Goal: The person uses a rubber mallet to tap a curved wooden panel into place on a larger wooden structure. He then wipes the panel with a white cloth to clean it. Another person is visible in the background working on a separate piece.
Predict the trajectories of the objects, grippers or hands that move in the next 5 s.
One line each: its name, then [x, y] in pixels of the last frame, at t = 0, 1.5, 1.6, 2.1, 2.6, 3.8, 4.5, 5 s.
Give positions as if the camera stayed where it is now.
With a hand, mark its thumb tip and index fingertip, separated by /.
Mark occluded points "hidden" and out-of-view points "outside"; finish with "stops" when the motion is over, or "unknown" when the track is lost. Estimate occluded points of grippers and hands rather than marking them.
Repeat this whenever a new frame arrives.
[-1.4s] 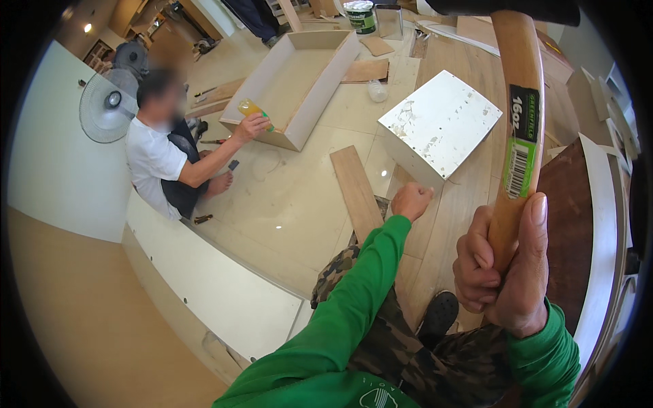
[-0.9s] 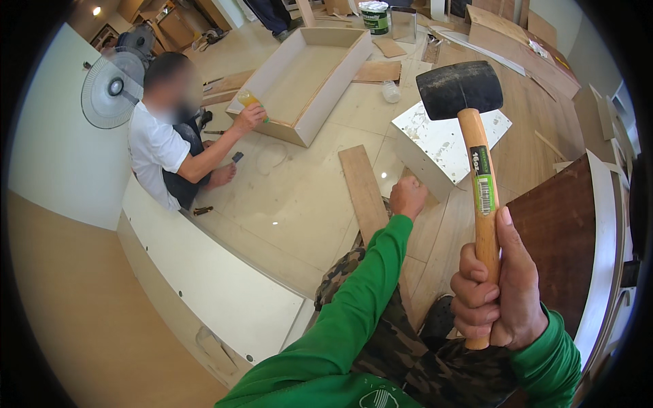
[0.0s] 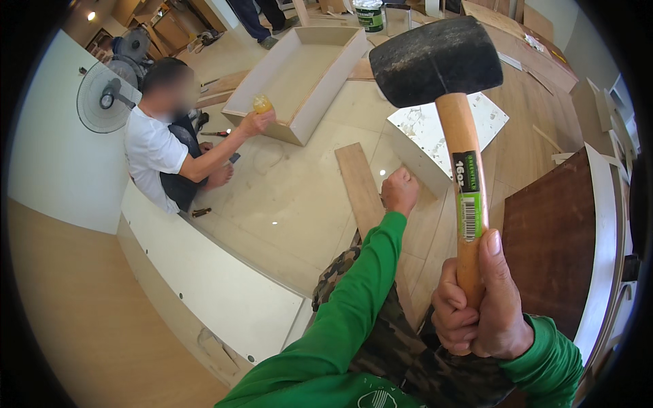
black rubber mallet with wooden handle: [462, 153] [510, 215] [502, 216] hidden [607, 297] [576, 352] hidden outside
left hand: [408, 176]/[403, 182] [423, 182]/[418, 185] [428, 180]/[422, 182] [558, 196]/[543, 170] [587, 177]/[583, 158] [591, 187]/[586, 167] [589, 167]/[580, 159] [588, 160]/[579, 148]
right hand: [496, 218]/[461, 304] [514, 222]/[481, 267] [508, 233]/[479, 272] unknown

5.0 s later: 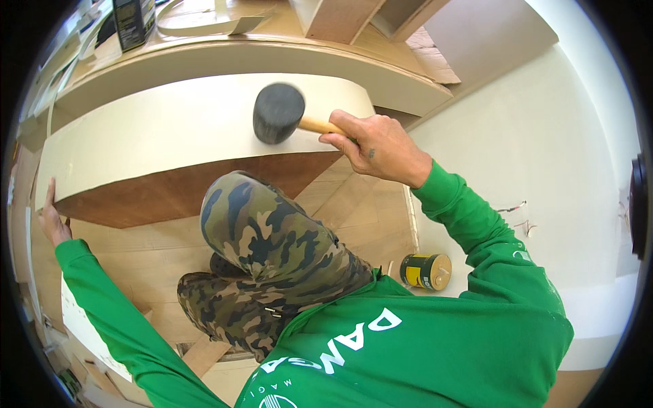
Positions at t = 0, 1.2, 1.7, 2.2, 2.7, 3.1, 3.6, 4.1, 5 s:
black rubber mallet with wooden handle: [314, 125] [372, 132] [384, 148] [381, 93] [314, 77] [307, 81] [323, 58] [345, 51] [421, 95]
left hand: [50, 181]/[51, 184] [232, 104]/[211, 77] [237, 107]/[217, 76] [254, 82]/[234, 76] [168, 83]/[148, 75] [143, 92]/[125, 91] [140, 90]/[114, 92] [136, 94]/[108, 99] [206, 89]/[184, 78]
right hand: [329, 144]/[340, 136] [372, 155]/[382, 151] [385, 162]/[387, 153] [379, 115]/[374, 96] [325, 90]/[317, 81] [318, 106]/[303, 81] [329, 80]/[326, 69] [353, 64]/[349, 68] [419, 103]/[411, 118]

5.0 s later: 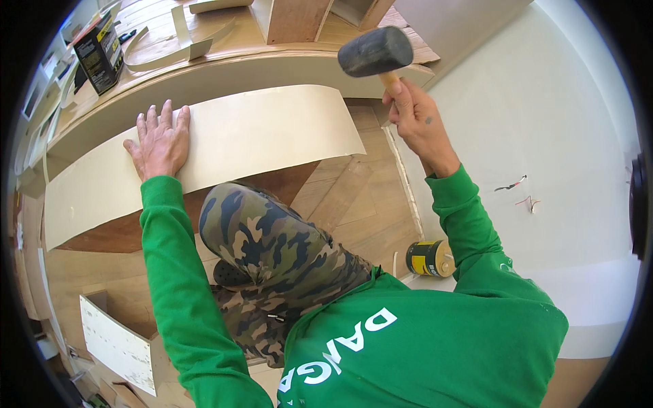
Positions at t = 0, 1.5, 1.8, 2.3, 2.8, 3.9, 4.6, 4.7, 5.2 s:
black rubber mallet with wooden handle: [391, 82] [346, 75] [344, 76] [343, 76] [326, 75] [207, 77] [201, 84] [201, 84] [203, 77]
left hand: [184, 112]/[163, 103] [205, 101]/[183, 91] [204, 101]/[183, 89] [115, 138]/[97, 142] [116, 141]/[114, 139] [124, 132]/[99, 135] [92, 156]/[75, 162] [93, 154]/[74, 164] [124, 144]/[94, 160]
right hand: [389, 90]/[385, 107] [347, 75]/[348, 72] [345, 72]/[348, 78] [343, 72]/[346, 83] [326, 87]/[325, 72] [211, 80]/[205, 73] [203, 84]/[204, 78] [203, 85]/[204, 78] [207, 73]/[214, 70]

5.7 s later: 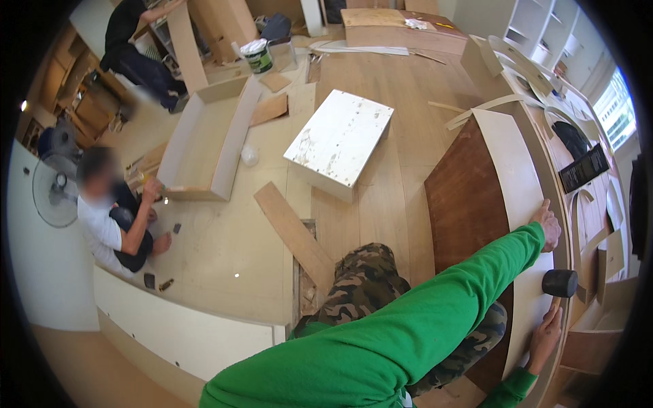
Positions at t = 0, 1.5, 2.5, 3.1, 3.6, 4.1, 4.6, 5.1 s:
black rubber mallet with wooden handle: [555, 304] [526, 318] [548, 352] [535, 377] [551, 323] [546, 221] [541, 221] [528, 234]
left hand: [550, 247]/[548, 240] [553, 240]/[536, 230] [553, 225]/[538, 214] [551, 229]/[551, 231] [529, 179]/[524, 153] [522, 172]/[523, 156] [509, 117]/[488, 109] [503, 103]/[484, 105]
right hand: [553, 309]/[550, 312] [553, 309]/[556, 306] [550, 354]/[544, 362] [535, 378]/[533, 374] [550, 323]/[548, 327] [542, 223]/[545, 231] [534, 226]/[536, 232] [544, 218]/[556, 219]

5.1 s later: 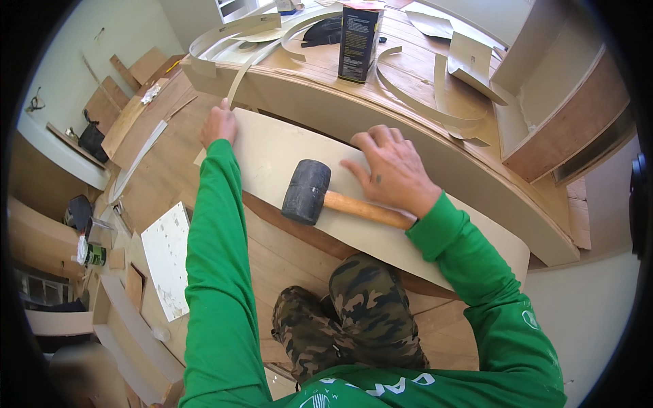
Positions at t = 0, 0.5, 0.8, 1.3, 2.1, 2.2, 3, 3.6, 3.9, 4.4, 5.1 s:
black rubber mallet with wooden handle: [342, 203] [342, 203] [342, 203] [363, 228] [310, 84] [304, 79] hidden hidden hidden hidden [288, 71]
crumpled white cloth: [151, 94] [151, 94] [151, 94] [151, 94] [151, 94] [151, 94] [151, 94] [153, 95] [155, 92] [100, 121] [146, 115]
left hand: [229, 98]/[223, 116] [264, 116]/[244, 103] [289, 145]/[257, 130] [196, 304]/[201, 307] [134, 233]/[140, 243] [127, 212]/[134, 221] [107, 151]/[118, 161] [105, 126]/[108, 147] [108, 118]/[123, 126] [148, 85]/[164, 83] [214, 98]/[218, 103]
right hand: [343, 161]/[361, 138] [361, 165]/[372, 170] [367, 175]/[375, 180] [369, 253]/[366, 228] [327, 101]/[340, 91] [320, 98]/[332, 89] [171, 83]/[174, 84] [155, 108]/[158, 103] [158, 94]/[160, 90] [99, 117]/[100, 124] [150, 125]/[155, 134]

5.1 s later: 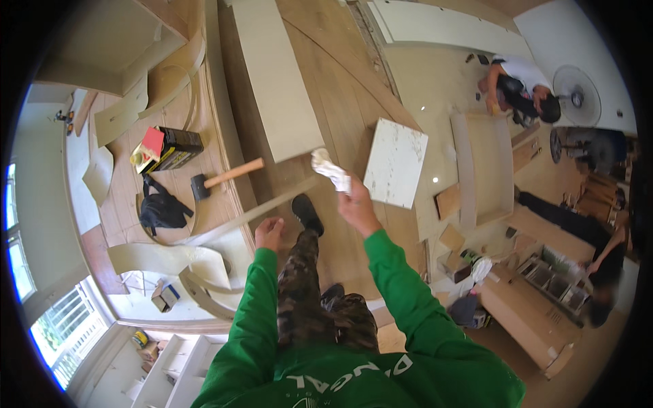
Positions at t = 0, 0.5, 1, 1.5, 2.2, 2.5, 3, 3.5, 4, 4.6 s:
crumpled white cloth: [331, 170] [283, 115] [249, 32] [290, 126] [279, 92] [271, 97] [299, 100] [307, 115] [311, 124] [283, 133]
left hand: [280, 220]/[280, 220] [276, 155]/[280, 157] [277, 157]/[287, 162] [278, 157]/[287, 158] [282, 157]/[290, 161] [280, 155]/[288, 158] [290, 160]/[284, 161] [287, 159]/[282, 161] [289, 161]/[283, 162] [285, 167]/[287, 169]
right hand: [335, 187]/[334, 171] [274, 121]/[277, 115] [239, 27]/[243, 23] [282, 134]/[286, 131] [278, 99]/[281, 98] [269, 99]/[274, 98] [296, 100]/[302, 99] [299, 114]/[307, 113] [304, 127]/[308, 124] [292, 154]/[273, 148]

